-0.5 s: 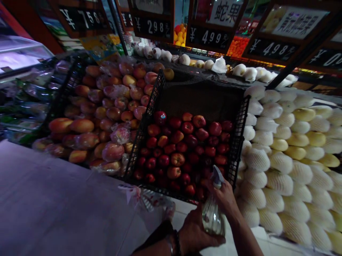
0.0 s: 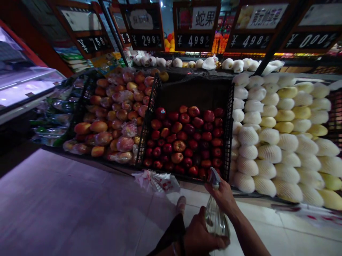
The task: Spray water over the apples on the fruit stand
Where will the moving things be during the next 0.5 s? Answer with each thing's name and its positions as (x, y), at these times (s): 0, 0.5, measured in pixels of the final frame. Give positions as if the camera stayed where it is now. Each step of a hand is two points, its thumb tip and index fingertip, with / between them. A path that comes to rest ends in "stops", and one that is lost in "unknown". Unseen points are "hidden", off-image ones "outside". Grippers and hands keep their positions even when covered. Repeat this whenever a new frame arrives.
clear spray bottle: (216, 210) (205, 222)
right hand: (208, 183)/(208, 178) (197, 193)/(197, 191)

